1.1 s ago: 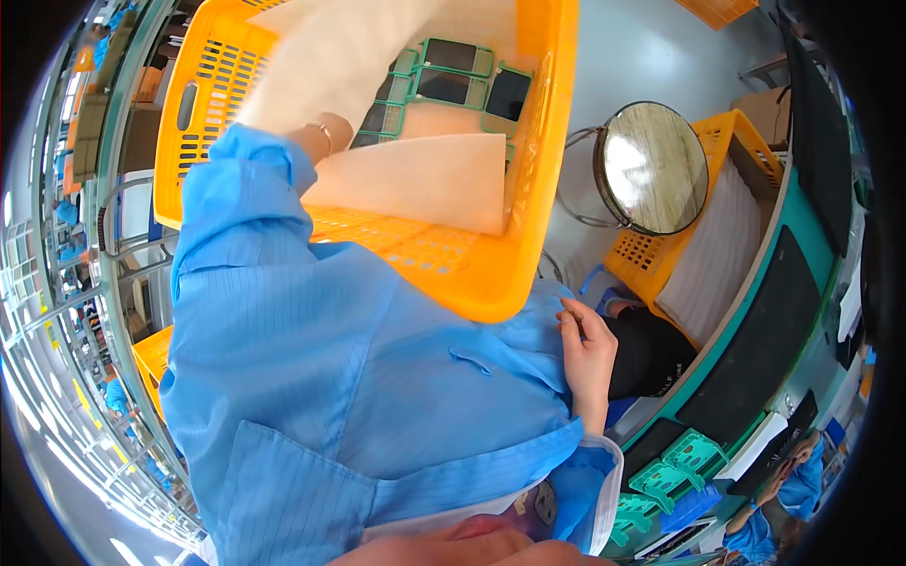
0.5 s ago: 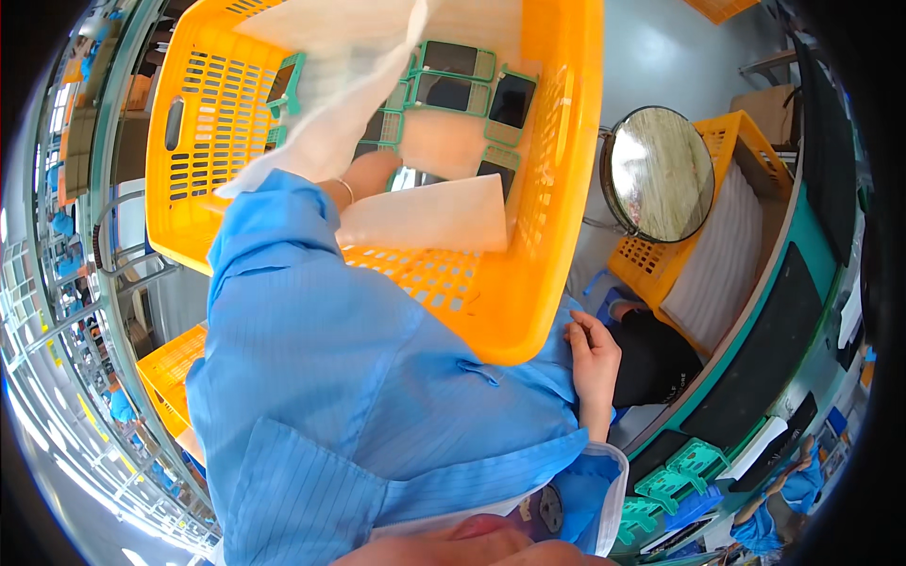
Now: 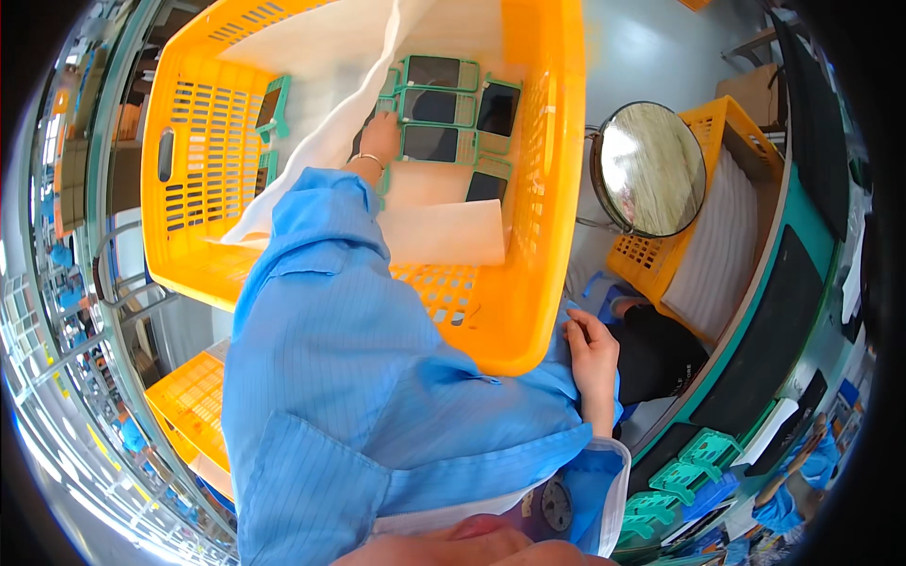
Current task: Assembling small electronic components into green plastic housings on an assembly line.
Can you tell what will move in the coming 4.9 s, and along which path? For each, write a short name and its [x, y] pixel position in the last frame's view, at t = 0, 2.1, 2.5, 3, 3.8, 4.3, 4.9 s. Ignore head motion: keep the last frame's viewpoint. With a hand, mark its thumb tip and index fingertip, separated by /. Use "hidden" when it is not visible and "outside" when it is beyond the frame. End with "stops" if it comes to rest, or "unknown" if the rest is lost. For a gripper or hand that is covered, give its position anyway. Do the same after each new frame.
white foam sheet: [333, 120] [423, 180] [423, 180] [414, 126] [432, 134] [375, 114] [374, 90]
pair of green plastic housings: [382, 120] [771, 397] [764, 381] stops
pair of green plastic housings: hidden hidden hidden hidden hidden [431, 175] [444, 153]
left hand: [393, 126]/[395, 119] [785, 412]/[789, 407] [829, 210]/[841, 193] [511, 110]/[519, 97] [489, 228]/[495, 223] [420, 161]/[413, 151] [414, 166]/[419, 167]
right hand: [573, 325]/[572, 314] [683, 447]/[692, 436] [661, 394]/[668, 380] [615, 344]/[617, 326] [587, 333]/[586, 315] [583, 333]/[580, 318] [582, 324]/[580, 313]

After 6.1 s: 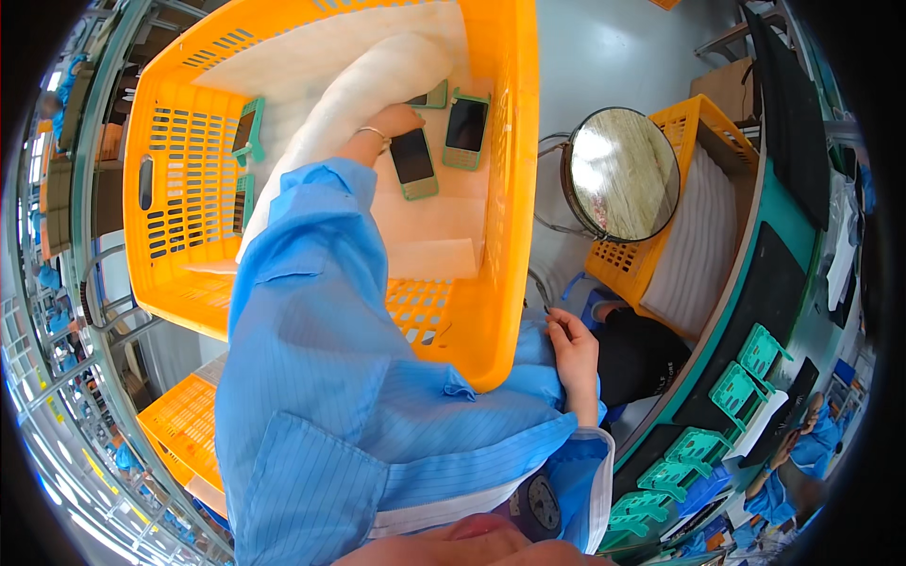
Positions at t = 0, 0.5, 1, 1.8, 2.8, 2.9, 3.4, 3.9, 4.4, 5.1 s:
white foam sheet: [347, 99] [353, 104] [339, 102] [357, 84] hidden hidden hidden hidden hidden hidden
pair of green plastic housings: [413, 161] [454, 146] [427, 101] hidden [791, 298] [791, 278] [781, 278] stops
white sticker sheet: [757, 423] [757, 423] [757, 423] [757, 423] [757, 423] [757, 423] [740, 400] [733, 475] [657, 487] [652, 478]
left hand: [421, 125]/[417, 121] [481, 127]/[478, 115] [439, 96]/[433, 83] [494, 129]/[501, 114] [823, 268]/[822, 280] [822, 259]/[820, 271] [825, 317]/[827, 320] [787, 434]/[790, 432] [618, 483]/[635, 497] [612, 471]/[630, 494]
right hand: [554, 324]/[552, 312] [554, 323]/[552, 309] [558, 318]/[555, 304] [544, 303]/[542, 289] [716, 450]/[721, 439] [728, 448]/[733, 439] [736, 428]/[751, 425] [728, 515]/[732, 507] [641, 516]/[648, 511] [612, 503]/[611, 504]

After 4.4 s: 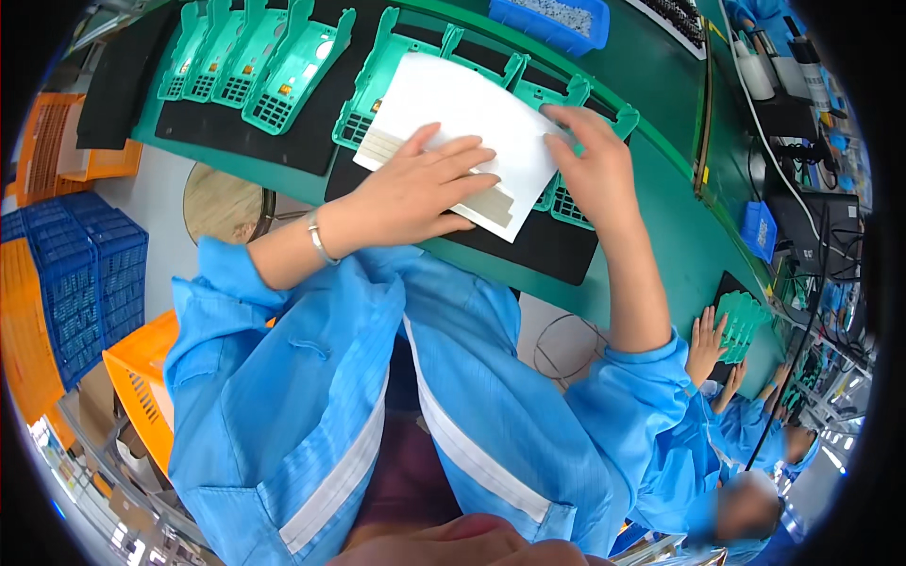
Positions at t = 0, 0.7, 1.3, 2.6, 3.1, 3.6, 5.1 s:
white sticker sheet: [460, 139] [461, 142] [459, 145] [459, 142] [429, 148] [418, 168] [405, 168]
small grey sticker: hidden [510, 199] [598, 161] hidden hidden hidden hidden
small grey sticker: hidden hidden hidden [510, 190] [550, 141] [545, 136] hidden
left hand: [457, 211]/[490, 172] [459, 208]/[502, 172] [459, 209]/[500, 172] [461, 206]/[502, 170] [391, 198]/[427, 154] [391, 220]/[423, 176] [433, 242]/[448, 185]
right hand: [554, 141]/[552, 125] [521, 202]/[525, 202] [607, 162]/[610, 156] [518, 194]/[521, 193] [565, 146]/[568, 145] [559, 136]/[560, 136] [477, 220]/[483, 222]

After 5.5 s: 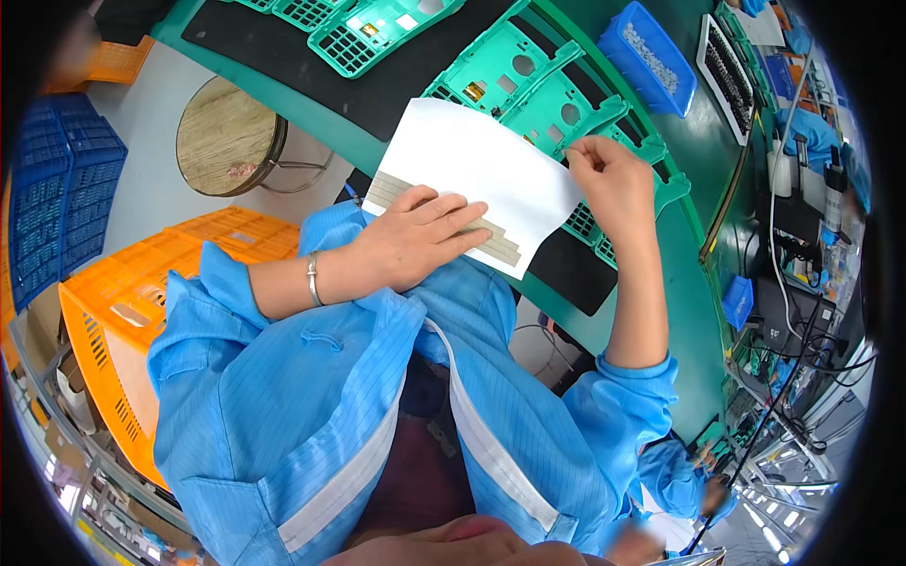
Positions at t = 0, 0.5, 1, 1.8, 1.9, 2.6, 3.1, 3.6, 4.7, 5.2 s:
pair of green plastic housings: [354, 21] [354, 21] [354, 21] [354, 21] [354, 21] [354, 21] [354, 21] [354, 21] [354, 21] [457, 45]
white sticker sheet: [470, 184] [471, 180] [470, 183] [469, 182] [473, 182] [480, 187] [482, 187] [520, 181] [401, 32] [241, 10]
black mat with four green housings: [531, 163] [531, 163] [531, 163] [531, 163] [531, 163] [531, 163] [531, 163] [541, 163] [681, 352] [681, 352]
black mat: [333, 50] [333, 50] [333, 50] [333, 50] [333, 50] [333, 50] [333, 50] [333, 50] [333, 50] [434, 59]
small grey sticker: [565, 153] [555, 133] hidden hidden hidden hidden hidden hidden hidden hidden
small grey sticker: hidden hidden hidden [537, 156] [525, 122] [515, 91] [520, 93] hidden hidden hidden
left hand: [446, 245]/[484, 232] [448, 244]/[480, 236] [450, 242]/[486, 234] [449, 245]/[488, 237] [451, 245]/[489, 237] [451, 247]/[490, 236] [455, 244]/[494, 239] [447, 227]/[482, 222] [295, 150]/[263, 92] [183, 181]/[140, 150]
right hand: [577, 160]/[579, 158] [566, 136]/[570, 136] [592, 184]/[591, 178] [543, 165]/[546, 161] [536, 127]/[540, 125] [524, 88]/[527, 92] [614, 138]/[617, 125] [651, 232]/[649, 226] [607, 184]/[603, 160] [545, 94]/[552, 84]

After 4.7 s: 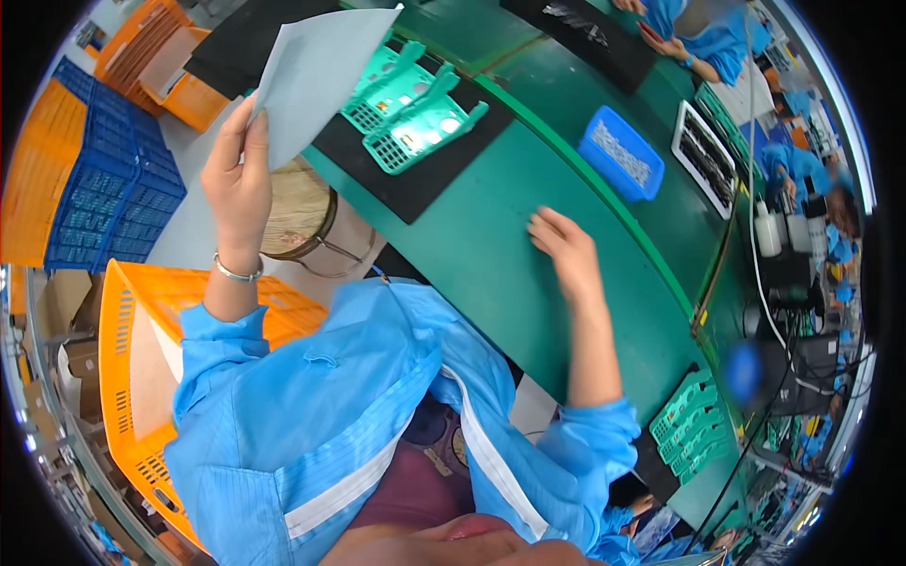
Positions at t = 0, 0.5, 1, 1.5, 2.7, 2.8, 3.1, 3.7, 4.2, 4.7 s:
pair of green plastic housings: [406, 113] [399, 116] [527, 201] [509, 187] stops
pair of green plastic housings: [371, 71] [343, 64] [431, 132] [411, 130] stops
white sticker sheet: [314, 78] [257, 64] [427, 209] [435, 212] [427, 220] [427, 221] [428, 222] [428, 231] [429, 235] [430, 225]
black mat: [396, 134] [382, 125] [457, 203] [435, 193] stops
small grey sticker: hidden hidden hidden hidden [438, 259] [439, 260] [466, 265] [534, 243] [533, 246] hidden
left hand: [262, 123]/[256, 96] [216, 126]/[206, 108] [396, 266]/[414, 251] [406, 265]/[434, 247] [403, 271]/[424, 256] [404, 272]/[425, 256] [405, 273]/[428, 257] [399, 274]/[415, 266] [400, 279]/[416, 270] unknown
right hand: [540, 225]/[545, 212] [479, 154]/[495, 152] [585, 256]/[596, 248] [447, 264]/[451, 257] [444, 264]/[447, 269] [445, 265]/[449, 270] [478, 270]/[481, 266] [545, 247]/[550, 246] [541, 249]/[547, 251] [436, 275]/[439, 272]

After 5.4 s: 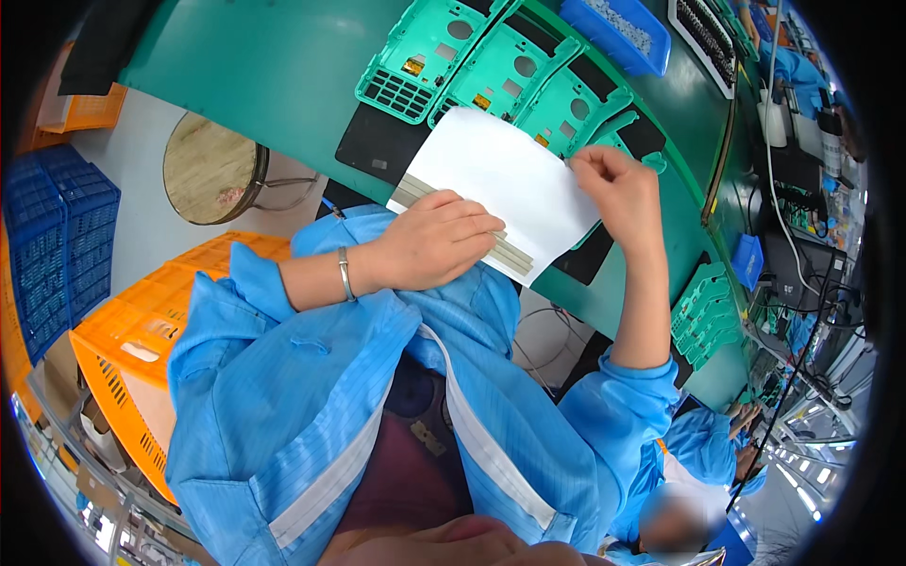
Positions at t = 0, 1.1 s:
small grey sticker: [568, 161] [571, 131]
right hand: [579, 167]/[581, 164] [581, 131]/[583, 132]

